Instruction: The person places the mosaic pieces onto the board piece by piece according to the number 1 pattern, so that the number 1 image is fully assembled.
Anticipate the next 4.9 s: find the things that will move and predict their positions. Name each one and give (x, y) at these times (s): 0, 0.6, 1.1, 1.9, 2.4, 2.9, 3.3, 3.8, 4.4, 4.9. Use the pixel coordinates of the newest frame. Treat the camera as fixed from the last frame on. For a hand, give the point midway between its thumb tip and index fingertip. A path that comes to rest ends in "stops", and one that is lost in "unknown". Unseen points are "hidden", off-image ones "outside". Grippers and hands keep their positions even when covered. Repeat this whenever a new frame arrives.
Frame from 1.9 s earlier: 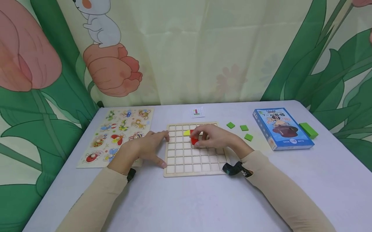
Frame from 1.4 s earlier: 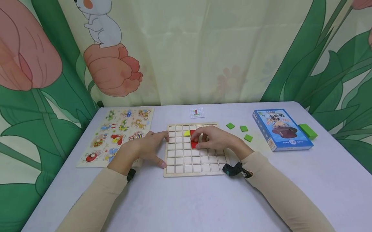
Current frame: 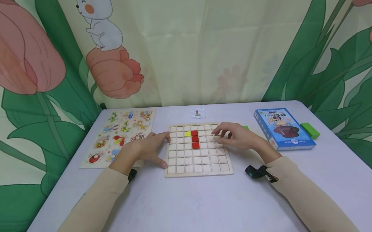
green square tile: (249, 137) (249, 137) (249, 137) (249, 137) (246, 139) (246, 143) (245, 141) (244, 148) (243, 144) (237, 138)
right hand: (217, 138) (231, 138) (241, 139) (248, 139) (248, 143) (249, 143) (246, 141) (245, 147) (245, 144) (239, 139)

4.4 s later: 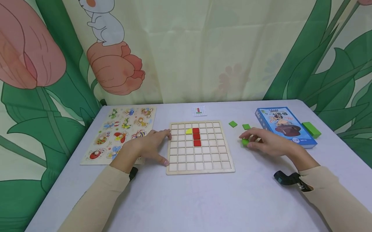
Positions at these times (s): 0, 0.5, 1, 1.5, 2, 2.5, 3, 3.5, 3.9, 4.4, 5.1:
green square tile: (245, 142) (240, 136) (228, 133) (214, 133) (202, 136) (195, 144) (191, 148) stops
right hand: (247, 142) (241, 137) (229, 133) (215, 135) (203, 138) (195, 146) (191, 150) (190, 151) (191, 151) (195, 148) (210, 139)

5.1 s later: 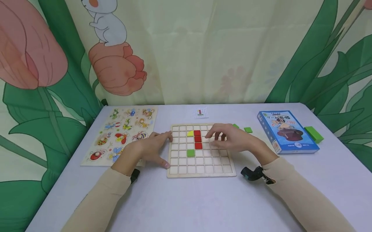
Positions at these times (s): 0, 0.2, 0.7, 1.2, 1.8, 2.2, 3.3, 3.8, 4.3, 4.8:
green square tile: (248, 130) (248, 130) (248, 130) (248, 130) (248, 130) (248, 130) (248, 134) (248, 135) (244, 130) (238, 129)
right hand: (211, 142) (217, 140) (233, 130) (240, 127) (247, 127) (248, 129) (249, 134) (248, 135) (245, 130) (239, 130)

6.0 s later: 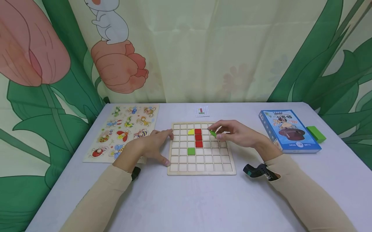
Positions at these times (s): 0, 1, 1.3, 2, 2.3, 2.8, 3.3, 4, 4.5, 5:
green square tile: (213, 133) (204, 142) (200, 147) (198, 150) stops
right hand: (214, 135) (205, 143) (201, 147) (200, 150) (202, 150) (202, 149) (213, 141) (225, 129) (231, 126) (236, 126)

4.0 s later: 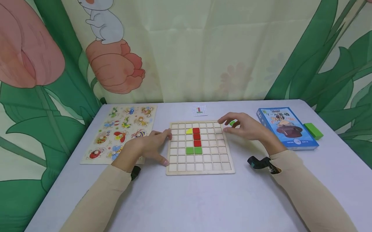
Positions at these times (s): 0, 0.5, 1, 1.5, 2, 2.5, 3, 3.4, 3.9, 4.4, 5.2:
green square tile: (232, 123) (232, 123) (232, 123) (235, 128) (235, 131) (234, 132) (233, 132) (227, 134) (219, 138) (211, 143) (207, 149)
right hand: (223, 128) (229, 125) (234, 124) (236, 128) (236, 131) (236, 132) (235, 133) (229, 134) (221, 138) (212, 144) (208, 150)

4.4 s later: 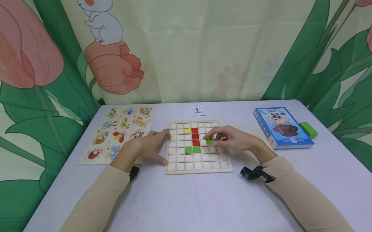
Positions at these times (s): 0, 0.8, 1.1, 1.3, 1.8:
green square tile: (209, 141) (206, 147) stops

